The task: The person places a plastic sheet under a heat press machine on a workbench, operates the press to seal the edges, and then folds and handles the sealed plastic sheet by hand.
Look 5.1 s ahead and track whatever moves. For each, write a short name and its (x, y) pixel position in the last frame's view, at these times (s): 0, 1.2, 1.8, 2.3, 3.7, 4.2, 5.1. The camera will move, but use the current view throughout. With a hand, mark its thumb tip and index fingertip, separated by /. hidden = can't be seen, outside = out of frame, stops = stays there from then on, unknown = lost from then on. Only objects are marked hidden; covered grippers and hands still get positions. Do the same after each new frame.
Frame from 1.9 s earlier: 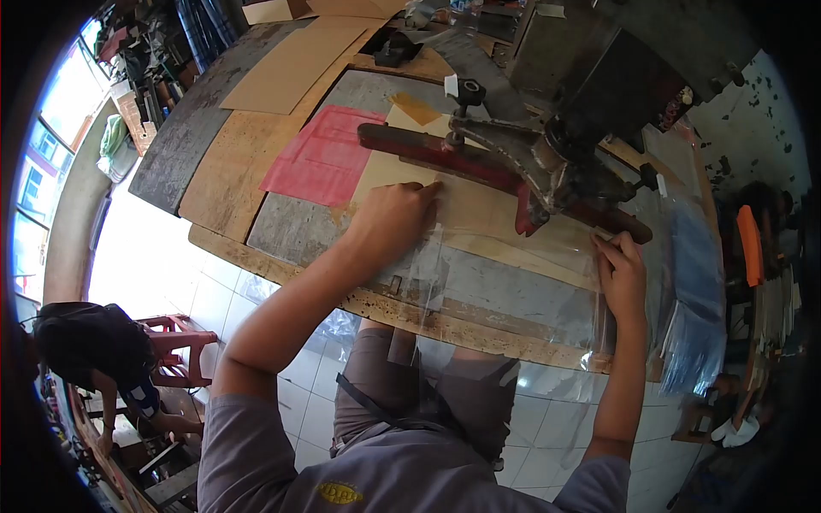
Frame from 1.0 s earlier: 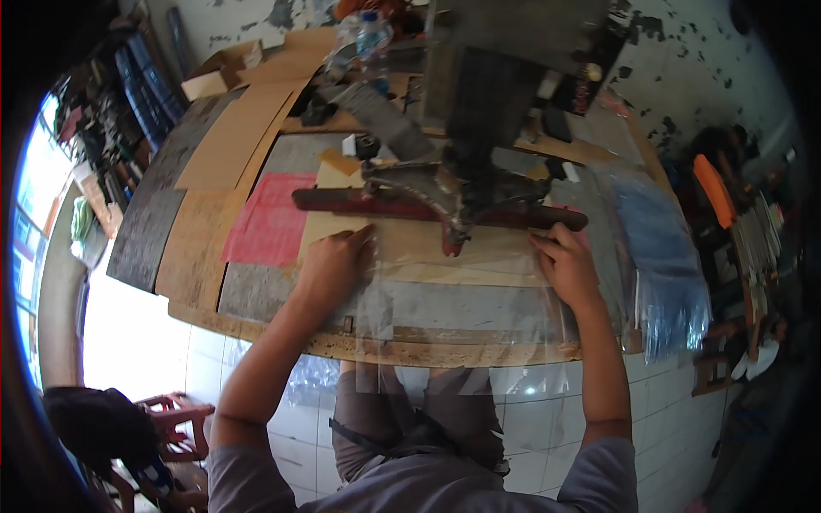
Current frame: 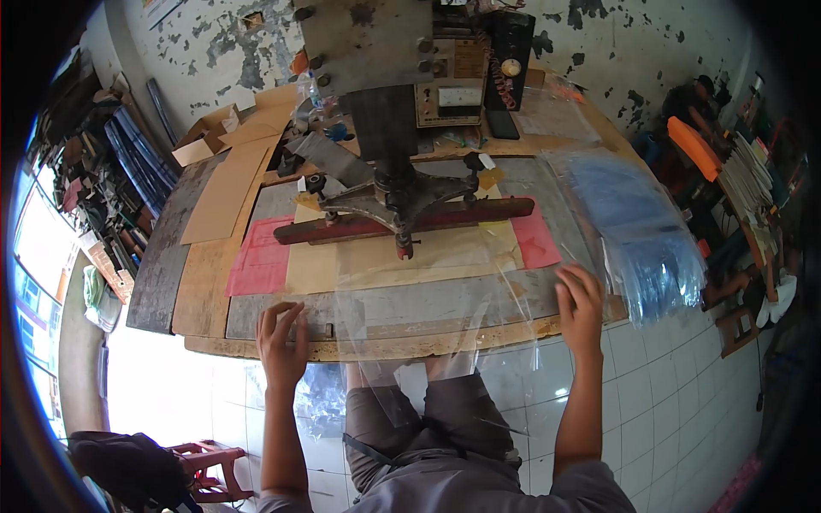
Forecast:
left hand: (304, 322)/(300, 305) (309, 362)/(288, 342) stops
right hand: (563, 287)/(562, 272) (559, 337)/(584, 313) unknown

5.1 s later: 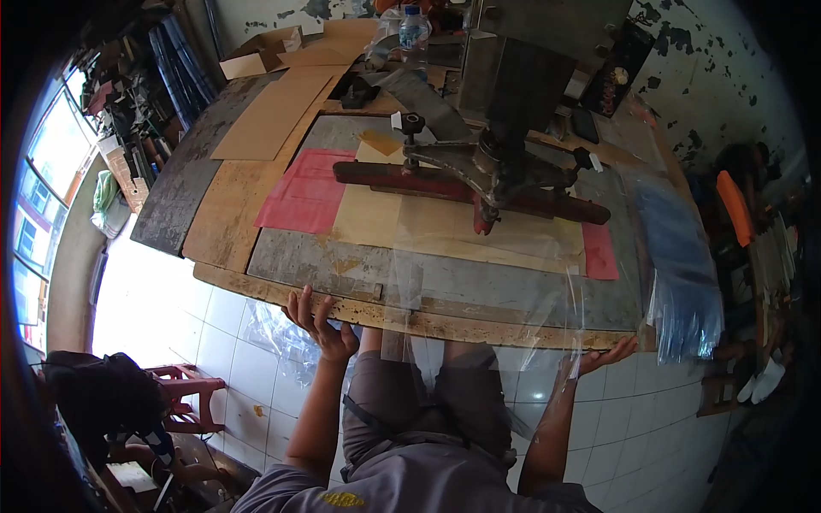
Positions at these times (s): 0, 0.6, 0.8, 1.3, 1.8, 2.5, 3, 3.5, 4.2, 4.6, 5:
clear plastic sheet: (482, 305) (482, 305) (481, 301) (485, 297) (487, 297) (483, 300) (477, 322) (482, 360) (476, 360) stops
left hand: (344, 323)/(327, 299) (373, 264)/(372, 229) (407, 238)/(410, 206) (403, 235)/(408, 208) (399, 233)/(400, 215) (397, 226)/(390, 211) (404, 252)/(393, 226) (389, 271)/(373, 233) (385, 277)/(379, 240) (383, 279)/(370, 246) (384, 280)/(374, 251)
right hand: (597, 354)/(626, 337) (603, 286)/(598, 266) (569, 252)/(560, 236) (563, 244)/(556, 230) (568, 244)/(572, 237) (573, 238)/(575, 233) (588, 272)/(583, 250) (596, 298)/(599, 283) (589, 299)/(592, 284) (584, 300)/(586, 287) (584, 300)/(585, 287)

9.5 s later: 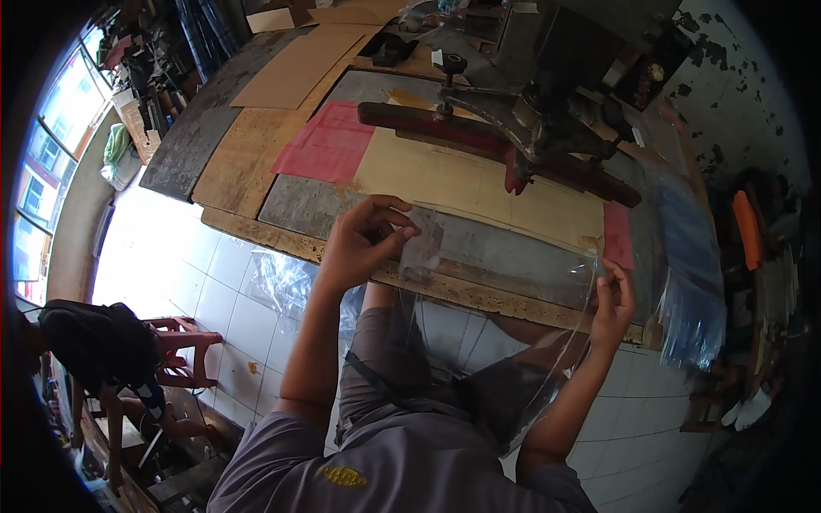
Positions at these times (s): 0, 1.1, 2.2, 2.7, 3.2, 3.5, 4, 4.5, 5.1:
clear plastic sheet: (489, 331) (488, 330) (489, 333) (561, 320) (646, 391) (572, 474) (457, 418) (457, 409) (481, 396)
left hand: (409, 232)/(402, 208) (409, 233)/(407, 203) (409, 229)/(409, 204) (429, 295)/(422, 288) (525, 475)/(548, 443) (474, 449)/(475, 472) (350, 375)/(365, 429) (479, 366)/(488, 393) (503, 397)/(520, 389)
right hand: (602, 277)/(605, 262) (602, 277)/(606, 263) (602, 281)/(603, 270) (681, 350)/(679, 340) (708, 468)/(721, 438) (646, 505)/(699, 495) (579, 387)/(622, 374) (510, 410)/(547, 393) (521, 426)/(561, 371)

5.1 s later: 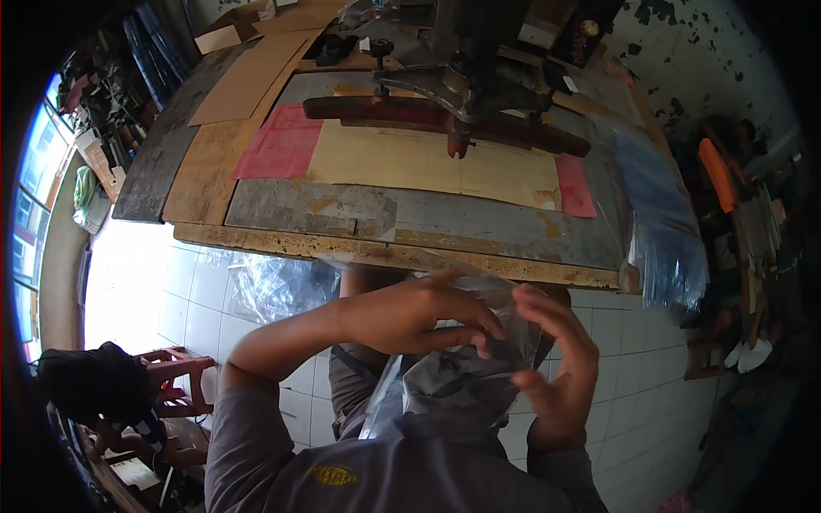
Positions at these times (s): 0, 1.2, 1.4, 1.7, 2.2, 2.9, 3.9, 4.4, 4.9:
clear plastic sheet: (449, 346) (476, 334) (483, 321) (493, 314) (498, 308) (461, 289) (461, 285) (461, 287) (458, 293)
left hand: (474, 346)/(490, 337) (432, 324)/(426, 305) (397, 298)/(387, 282) (393, 254)/(378, 246) (412, 266)/(408, 230) (387, 182)/(385, 160) (388, 179)/(388, 162) (387, 184)/(388, 166) (384, 183)/(384, 168)
right hand: (494, 370)/(524, 307) (569, 307)/(570, 298) (603, 297)/(598, 289) (621, 291)/(614, 286) (614, 291)/(606, 289) (546, 191)/(541, 191) (555, 194)/(548, 192) (558, 193)/(550, 181) (562, 203)/(554, 200)

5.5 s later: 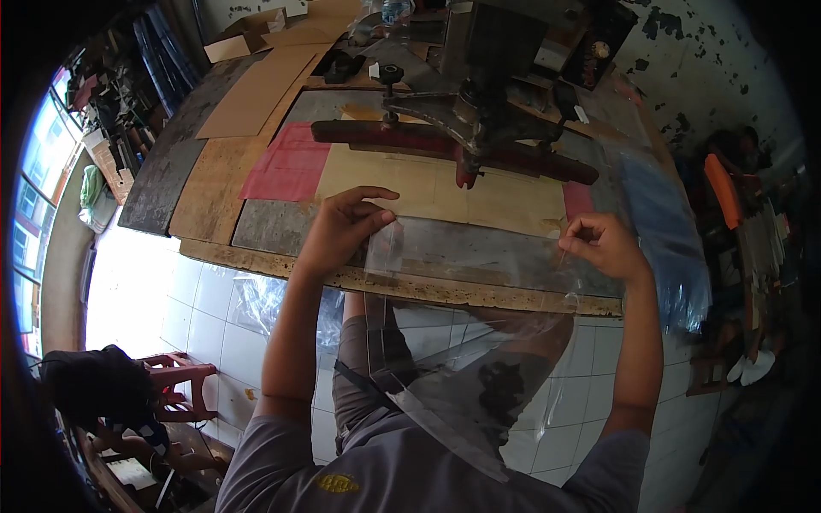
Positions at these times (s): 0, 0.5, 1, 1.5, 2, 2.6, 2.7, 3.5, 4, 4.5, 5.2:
clear plastic sheet: (464, 330) (470, 331) (468, 332) (468, 333) (468, 336) (470, 331) (475, 328) (462, 274) (459, 271) (464, 267) (467, 259)
left hand: (392, 216)/(393, 198) (389, 218)/(391, 199) (393, 223)/(394, 203) (391, 220)/(394, 201) (390, 218)/(392, 199) (387, 217)/(390, 197) (388, 213)/(393, 194) (382, 180)/(391, 172) (382, 192)/(396, 177) (395, 216)/(394, 178) (402, 211)/(391, 169)
right hand: (563, 243)/(568, 245) (570, 240)/(572, 241) (571, 258)/(576, 261) (570, 255)/(573, 255) (577, 254)/(582, 246) (583, 239)/(588, 228) (584, 234)/(587, 225) (539, 202)/(543, 199) (538, 205)/(538, 199) (549, 219)/(542, 206) (550, 205)/(538, 188)

